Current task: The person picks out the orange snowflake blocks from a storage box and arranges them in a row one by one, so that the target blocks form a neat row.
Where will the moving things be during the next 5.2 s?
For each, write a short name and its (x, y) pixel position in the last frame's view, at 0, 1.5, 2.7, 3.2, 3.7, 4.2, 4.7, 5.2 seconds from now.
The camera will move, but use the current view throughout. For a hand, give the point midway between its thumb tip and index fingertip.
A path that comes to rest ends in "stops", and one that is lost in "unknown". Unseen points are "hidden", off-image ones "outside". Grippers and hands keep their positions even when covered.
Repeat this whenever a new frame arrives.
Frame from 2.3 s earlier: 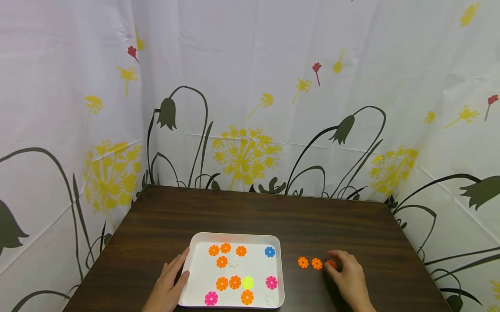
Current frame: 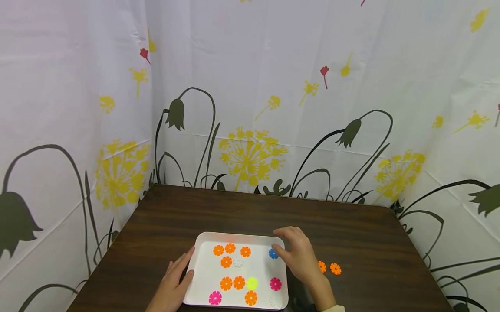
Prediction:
right hand: (263, 238) (251, 241) (240, 256) (238, 259) (233, 264) (227, 273) (225, 278) (225, 281)

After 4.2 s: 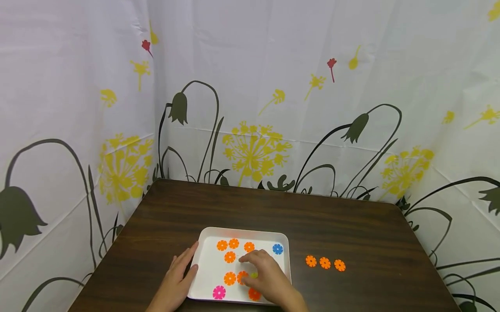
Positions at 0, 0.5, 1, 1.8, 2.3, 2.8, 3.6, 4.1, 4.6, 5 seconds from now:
right hand: (230, 269) (228, 274) (229, 277) (228, 277) (230, 275) (230, 280) stops

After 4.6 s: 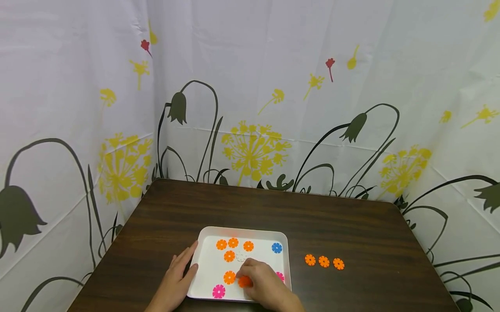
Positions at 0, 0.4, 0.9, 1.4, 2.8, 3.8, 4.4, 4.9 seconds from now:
orange snowflake block: (245, 282) (243, 282) (243, 280) (255, 270) (273, 259) (296, 254) (308, 252) (316, 251)
right hand: (230, 282) (230, 282) (230, 282) (242, 270) (259, 259) (283, 253) (295, 251) (302, 249)

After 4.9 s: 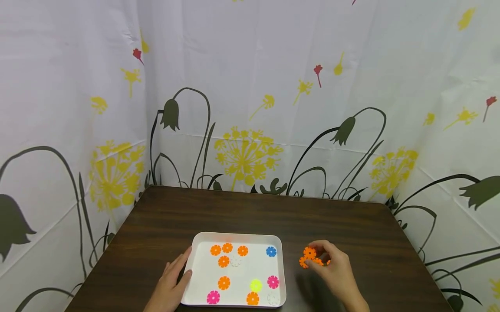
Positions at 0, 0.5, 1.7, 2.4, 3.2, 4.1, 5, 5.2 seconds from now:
orange snowflake block: (309, 253) (326, 253) (353, 261) (350, 266) (347, 266) hidden (346, 267) (346, 267)
right hand: (296, 252) (312, 252) (339, 258) (335, 264) (334, 264) (325, 247) (284, 227) (275, 228)

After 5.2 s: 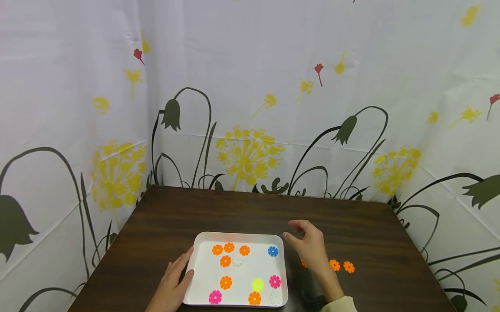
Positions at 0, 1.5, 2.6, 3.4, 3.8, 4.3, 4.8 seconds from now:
orange snowflake block: (245, 250) (245, 250) (245, 250) (246, 249) (247, 251) (247, 250) (257, 239)
right hand: (277, 227) (249, 232) (232, 242) (232, 250) (234, 253) (234, 250) (245, 237)

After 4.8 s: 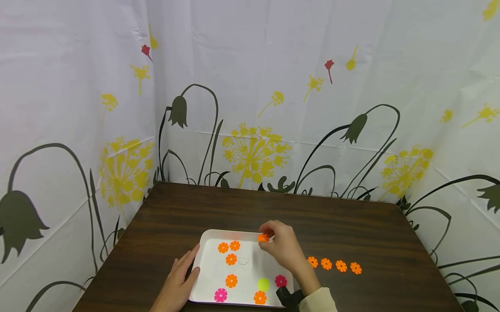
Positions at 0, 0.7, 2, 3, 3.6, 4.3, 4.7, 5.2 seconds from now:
orange snowflake block: (263, 238) (288, 238) (318, 245) (341, 255) (356, 260) (365, 263) (369, 264) (371, 270)
right hand: (250, 235) (275, 235) (304, 241) (326, 250) (340, 254) (350, 258) (355, 259) (357, 263)

